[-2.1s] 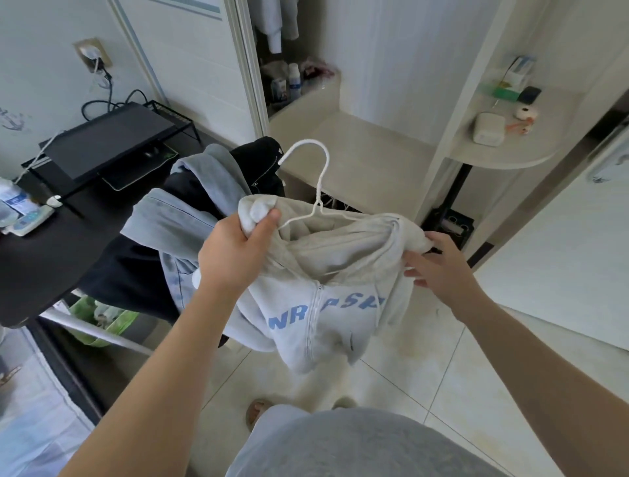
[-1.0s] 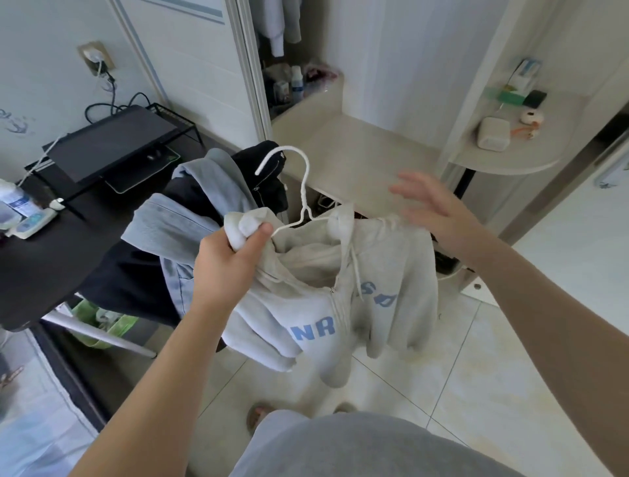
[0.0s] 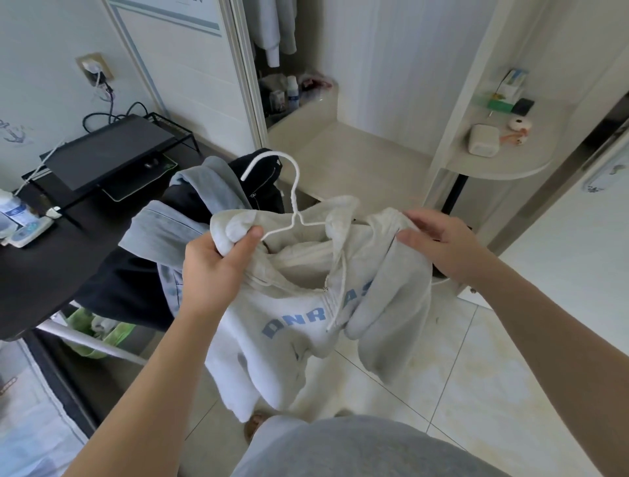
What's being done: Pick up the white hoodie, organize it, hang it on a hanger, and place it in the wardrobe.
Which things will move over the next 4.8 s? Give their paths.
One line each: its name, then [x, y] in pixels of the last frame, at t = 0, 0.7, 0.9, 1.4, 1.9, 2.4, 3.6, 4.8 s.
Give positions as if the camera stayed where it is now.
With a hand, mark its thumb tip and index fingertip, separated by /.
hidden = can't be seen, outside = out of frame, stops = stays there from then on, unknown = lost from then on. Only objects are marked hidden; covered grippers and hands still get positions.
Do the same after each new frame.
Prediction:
white hoodie with blue lettering: [324, 295] [325, 288] [331, 295] [323, 297] [336, 303] [332, 303] [343, 285] outside
white hanger: [296, 213] [290, 203] [314, 213] [333, 221] [367, 218] [348, 217] [360, 193] outside
left hand: [257, 228]/[239, 253] [252, 219]/[240, 248] [272, 221]/[257, 246] [289, 194]/[269, 226] [291, 218]/[289, 225] [303, 240]/[277, 252] [272, 202]/[276, 218] outside
right hand: [395, 233]/[390, 218] [390, 211]/[389, 208] [376, 234]/[374, 247] [365, 223]/[386, 246] [389, 221]/[383, 242] [372, 217]/[376, 243] [389, 215]/[386, 240] outside

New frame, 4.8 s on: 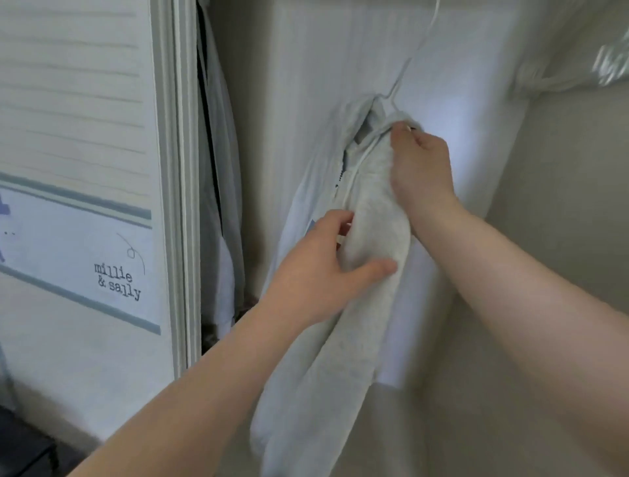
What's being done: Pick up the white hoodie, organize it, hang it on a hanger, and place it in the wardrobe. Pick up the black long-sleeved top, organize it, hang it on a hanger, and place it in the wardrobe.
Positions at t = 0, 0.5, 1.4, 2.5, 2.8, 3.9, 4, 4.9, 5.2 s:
white hoodie with blue lettering: [339, 295] [350, 155] [397, 119] [364, 139] [317, 142] [247, 150] [255, 151] hidden hidden
white hanger: [391, 96] outside outside outside outside outside outside hidden hidden
left hand: [395, 263]/[362, 222] [359, 132]/[347, 102] [377, 94]/[375, 91] [325, 133]/[318, 138] [285, 130]/[285, 134] [230, 115]/[222, 112] [226, 120]/[211, 111] unknown
right hand: [395, 129]/[399, 153] outside [402, 6]/[404, 11] [377, 10]/[381, 19] [325, 26]/[324, 32] [231, 39]/[231, 19] [234, 41]/[231, 14] unknown

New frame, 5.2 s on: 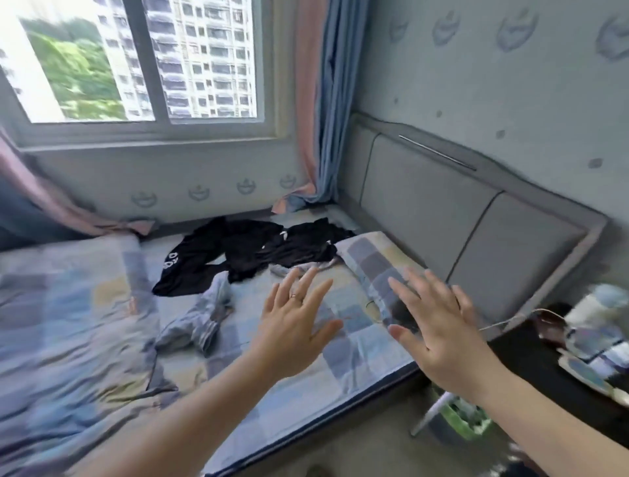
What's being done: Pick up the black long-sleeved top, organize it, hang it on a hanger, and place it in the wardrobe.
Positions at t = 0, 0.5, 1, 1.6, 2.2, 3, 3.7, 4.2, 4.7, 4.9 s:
black long-sleeved top: [192, 258] [192, 258] [192, 258] [192, 258] [189, 262] [191, 256] [252, 257] [246, 257] [212, 267] [215, 265]
left hand: [339, 317]/[329, 277] [283, 271]/[269, 258] [233, 265]/[224, 255] [197, 288]/[193, 281] [187, 292]/[190, 287] [186, 291]/[187, 293] [239, 248]/[236, 265] [222, 232]/[227, 244] [163, 249]/[170, 266] [171, 252]/[178, 267]
right hand: [395, 323]/[389, 277] [309, 260]/[310, 242] [260, 254]/[263, 241] [211, 277]/[211, 268] [207, 286]/[206, 282] [207, 281]/[203, 284] [256, 250]/[263, 249] [285, 247]/[290, 250] [263, 257]/[260, 261] [249, 231]/[246, 227]

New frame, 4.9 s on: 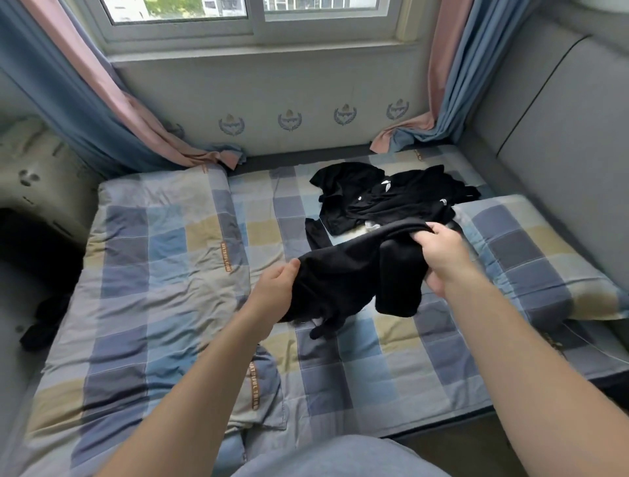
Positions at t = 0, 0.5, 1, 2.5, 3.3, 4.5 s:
black long-sleeved top: [349, 275] [314, 271] [328, 291] [316, 315] [305, 301] [318, 318]
left hand: [295, 257]/[304, 282] [286, 194]/[302, 211] [313, 257]/[294, 236] [328, 318]/[322, 294] [308, 263]/[315, 269] [281, 258]/[284, 251]
right hand: [408, 233]/[405, 225] [322, 311]/[320, 297] [343, 228]/[342, 254] [336, 262]/[322, 279] [279, 320]/[296, 293] [380, 311]/[377, 323]

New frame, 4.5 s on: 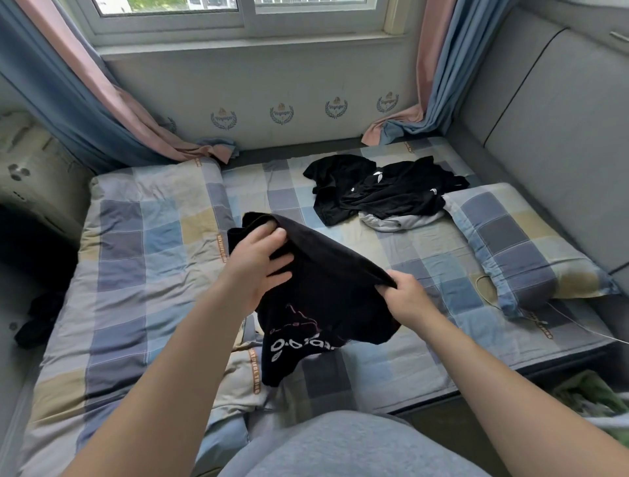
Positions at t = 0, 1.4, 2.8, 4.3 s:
black long-sleeved top: [319, 290] [329, 264] [304, 278] [310, 300]
left hand: [284, 232]/[286, 227] [307, 278]/[302, 274] [250, 194]/[272, 202] [300, 272]/[299, 253]
right hand: [378, 284]/[375, 294] [381, 174]/[360, 190] [346, 291]/[356, 309] [327, 258]/[314, 261]

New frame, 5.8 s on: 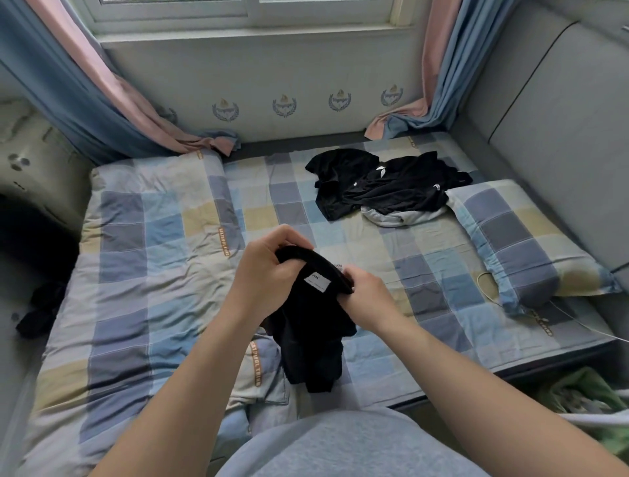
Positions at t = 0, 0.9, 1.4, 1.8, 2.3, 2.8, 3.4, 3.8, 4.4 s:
black long-sleeved top: [313, 320] outside outside hidden hidden hidden hidden hidden hidden
left hand: [297, 260]/[311, 251] [489, 463]/[484, 463] outside unknown
right hand: [337, 290]/[339, 292] outside unknown

